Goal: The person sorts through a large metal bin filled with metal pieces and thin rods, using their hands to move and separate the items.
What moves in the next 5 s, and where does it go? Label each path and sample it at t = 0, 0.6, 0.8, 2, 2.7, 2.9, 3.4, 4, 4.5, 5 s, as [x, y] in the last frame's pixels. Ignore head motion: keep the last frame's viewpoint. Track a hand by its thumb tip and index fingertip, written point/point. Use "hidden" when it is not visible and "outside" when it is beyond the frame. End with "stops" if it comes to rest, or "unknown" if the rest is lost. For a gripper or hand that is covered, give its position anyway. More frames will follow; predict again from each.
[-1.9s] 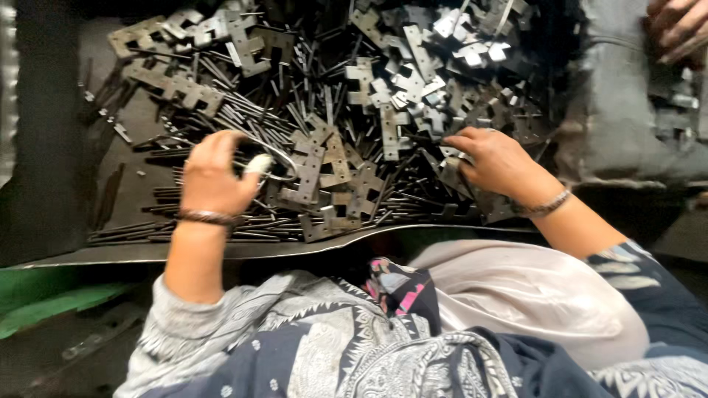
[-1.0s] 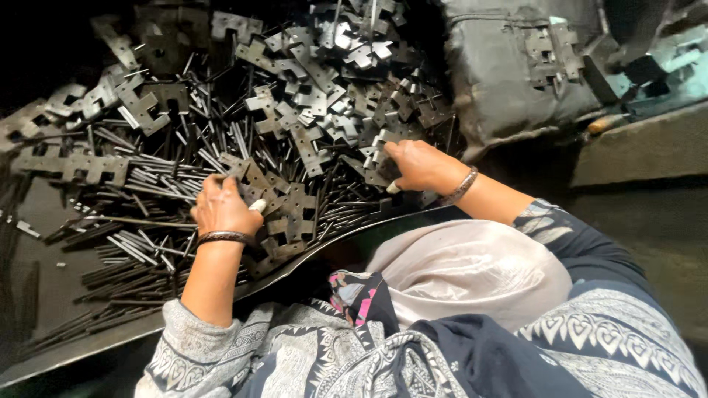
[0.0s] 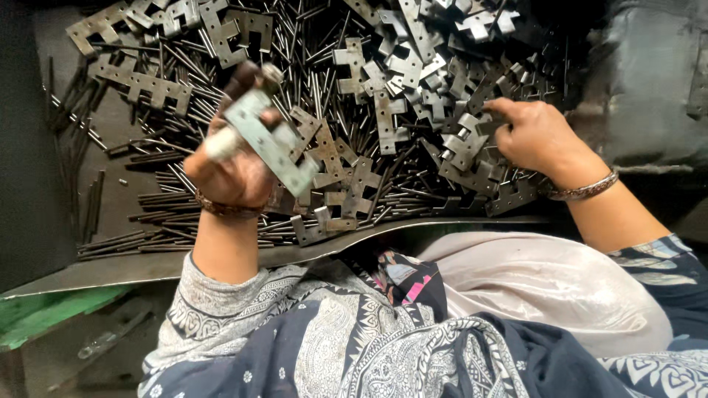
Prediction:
notched metal hinge leaf: [269, 144] [323, 113] [333, 118] [356, 143] [419, 128] [440, 119] [546, 97] [688, 67] stops
notched metal hinge leaf: [487, 102] [473, 109] [464, 120] [449, 91] [431, 122] [454, 111] [561, 91] [702, 65] stops
notched metal hinge leaf: hidden hidden hidden hidden hidden hidden [319, 113] [291, 85] [376, 137] [373, 136]
notched metal hinge leaf: hidden hidden hidden hidden hidden hidden hidden [483, 80] [440, 96] [406, 105]
left hand: [217, 149]/[247, 74] [328, 116]/[327, 106] [331, 118]/[333, 119] [347, 120]/[363, 100] [299, 128]/[277, 84] [300, 133]/[277, 97] [288, 115]/[277, 108] [261, 58]/[290, 43] [390, 142]/[387, 137] [389, 140]/[389, 136]
right hand: [502, 127]/[486, 105] [488, 133]/[469, 91] [475, 136]/[465, 106] [457, 98]/[446, 72] [439, 122]/[420, 101] [464, 113]/[446, 89] [674, 46]/[691, 6] [480, 130]/[448, 115] [469, 105]/[455, 89] [443, 106]/[438, 92]

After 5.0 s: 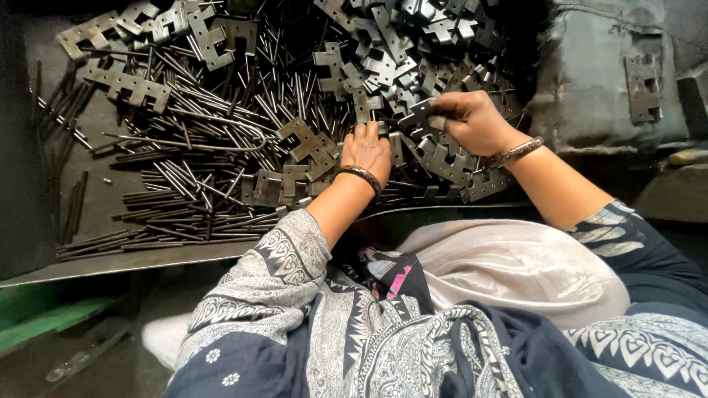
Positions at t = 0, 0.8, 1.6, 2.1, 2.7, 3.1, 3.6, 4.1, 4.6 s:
notched metal hinge leaf: [376, 146] [345, 156] [614, 69] [639, 79] [639, 79] [639, 79] hidden hidden hidden
notched metal hinge leaf: [420, 115] [437, 104] [627, 65] [649, 76] [649, 76] [649, 76] hidden hidden hidden
notched metal hinge leaf: hidden hidden [313, 155] [337, 163] [347, 165] [372, 179] [379, 148] [435, 106] hidden
notched metal hinge leaf: hidden hidden hidden hidden [451, 131] [449, 145] [416, 108] [446, 102] hidden
left hand: [379, 153]/[379, 149] [326, 121]/[337, 115] [323, 156]/[293, 117] [340, 158]/[345, 141] [369, 166]/[368, 137] [370, 188]/[381, 161] [373, 127]/[386, 115] [355, 186]/[343, 134] [342, 188]/[322, 158]
right hand: [432, 121]/[428, 108] [439, 124]/[426, 89] [582, 66]/[586, 36] [470, 117]/[484, 76] [448, 132]/[445, 117] [466, 120]/[457, 113] [433, 122]/[423, 55] [449, 117]/[433, 80] [609, 84]/[634, 40]

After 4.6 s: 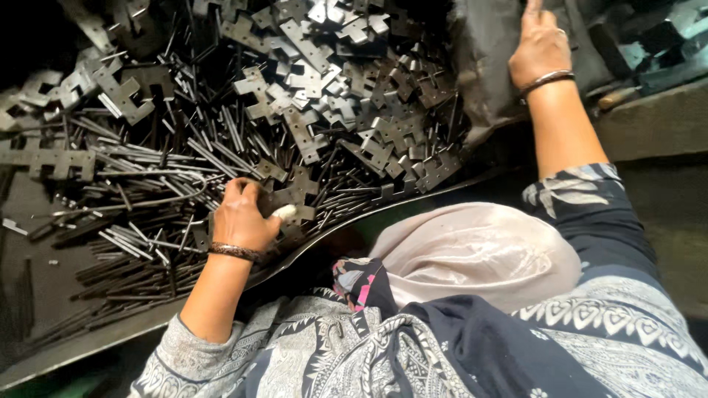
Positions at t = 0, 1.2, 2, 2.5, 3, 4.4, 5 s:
notched metal hinge leaf: [269, 182] [257, 175] [263, 184] [366, 56] [531, 28] hidden hidden
notched metal hinge leaf: hidden hidden [306, 131] [377, 50] [542, 27] hidden hidden
notched metal hinge leaf: hidden hidden hidden hidden [271, 215] [244, 176] outside
notched metal hinge leaf: hidden hidden hidden hidden hidden [283, 123] outside
left hand: [285, 215]/[256, 190] [251, 169]/[257, 166] [262, 157]/[276, 138] [289, 187]/[265, 153] [275, 199]/[274, 190] [242, 148]/[250, 131] [293, 213]/[280, 193]
right hand: [530, 45]/outside [337, 170]/[323, 174] [321, 138]/[302, 103] [397, 68]/[384, 40] [444, 27]/outside [309, 133]/[287, 95] [518, 4]/[522, 7]

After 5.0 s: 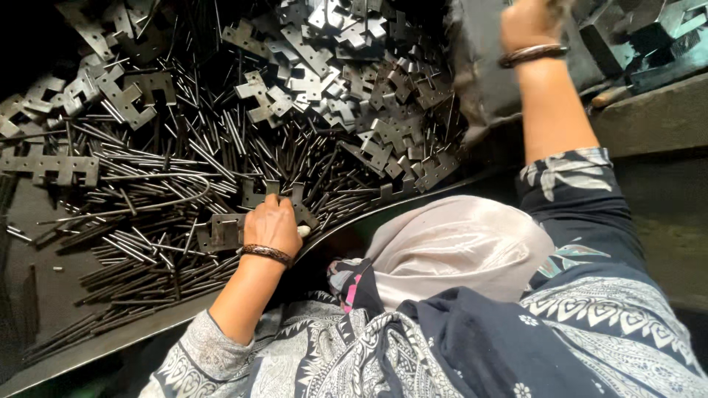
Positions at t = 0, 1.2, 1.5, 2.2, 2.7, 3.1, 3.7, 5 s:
notched metal hinge leaf: [553, 9] hidden hidden [525, 54] hidden hidden hidden hidden
notched metal hinge leaf: [561, 7] hidden hidden [536, 53] hidden hidden hidden hidden
notched metal hinge leaf: [277, 199] [69, 222] [230, 194] [262, 207] [421, 22] [521, 22] [521, 22] hidden
notched metal hinge leaf: hidden [312, 102] [334, 118] [264, 184] [432, 18] [529, 21] [529, 21] hidden
notched metal hinge leaf: hidden [270, 220] [270, 220] [270, 207] [270, 199] [236, 198] [144, 195] [278, 164]
notched metal hinge leaf: hidden hidden hidden hidden hidden hidden [383, 146] [285, 147]
left hand: [299, 228]/[285, 209] [200, 184]/[158, 138] [251, 187]/[253, 185] [236, 179]/[272, 158] [301, 215]/[310, 183] [295, 201]/[296, 200] [181, 208]/[157, 140] [298, 161]/[297, 154]
right hand: [514, 16]/[517, 19] [338, 85]/[329, 69] [378, 81]/[371, 85] [284, 179]/[257, 141] [449, 36]/outside [460, 32]/outside [400, 154]/[371, 143] [308, 177]/[273, 140]

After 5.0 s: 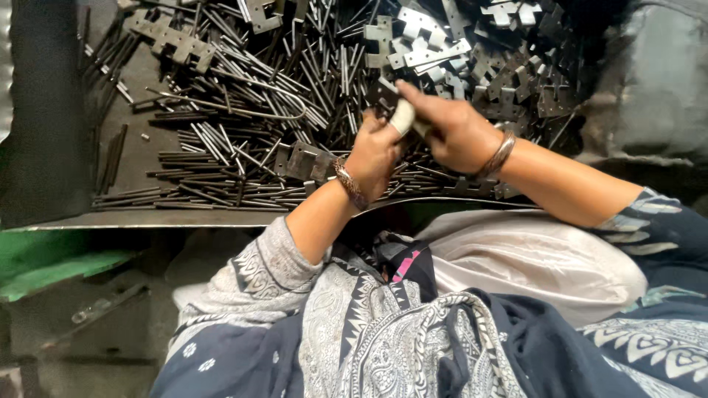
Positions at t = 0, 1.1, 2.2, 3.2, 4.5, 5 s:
notched metal hinge leaf: [387, 111] [697, 61] hidden hidden hidden hidden
notched metal hinge leaf: [398, 97] outside hidden hidden hidden hidden
notched metal hinge leaf: hidden [301, 77] [329, 109] outside hidden hidden
notched metal hinge leaf: hidden [501, 93] [476, 89] outside hidden hidden
notched metal hinge leaf: [304, 164] [304, 164] [304, 164] [304, 164] [351, 145] [326, 142]
notched metal hinge leaf: hidden hidden hidden hidden [494, 97] [473, 65]
left hand: [401, 116]/[399, 110] [295, 57]/[301, 35] [338, 87]/[347, 89] [290, 157]/[278, 131] [356, 122]/[338, 109] [320, 99]/[321, 95]
right hand: [411, 135]/[395, 85] [506, 118]/[512, 81] [486, 111]/[474, 90] [689, 26]/outside [510, 90]/[511, 75] [493, 90]/[481, 60]

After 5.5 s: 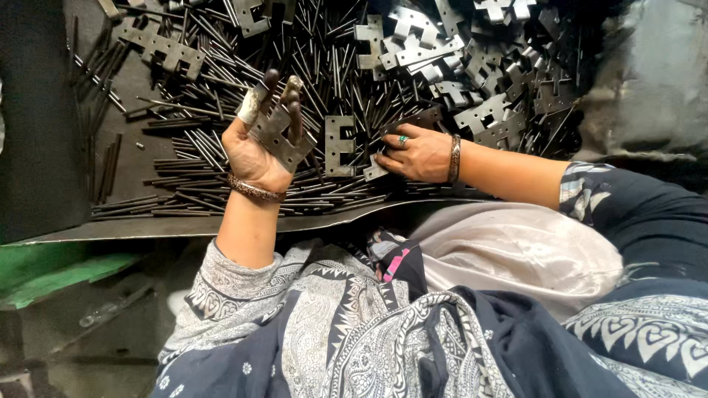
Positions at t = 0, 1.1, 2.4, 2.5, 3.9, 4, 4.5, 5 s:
U-shaped bent metal rod: [216, 102] [216, 102] [216, 102] [216, 102] [219, 108] [223, 104] [297, 155] [135, 15]
notched metal hinge leaf: [279, 135] outside [676, 54] hidden hidden hidden hidden hidden
notched metal hinge leaf: [382, 164] outside [688, 56] hidden hidden hidden hidden hidden
notched metal hinge leaf: [338, 146] [337, 137] [362, 141] [376, 145] hidden hidden hidden hidden
notched metal hinge leaf: [415, 119] [415, 119] [437, 93] [451, 102] hidden hidden hidden hidden
left hand: [247, 98]/[269, 75] [341, 167]/[329, 112] [355, 136]/[360, 135] [367, 140]/[370, 139] [285, 142]/[283, 126] [297, 133]/[296, 120] [374, 224]/[389, 224] [88, 177]/[30, 153]
right hand: [402, 167]/[377, 154] [686, 25]/outside [458, 104]/[441, 89] [464, 117]/[462, 97] [635, 40]/[654, 14] [589, 41]/[604, 13] [347, 156]/[323, 129] [218, 79]/[202, 29]

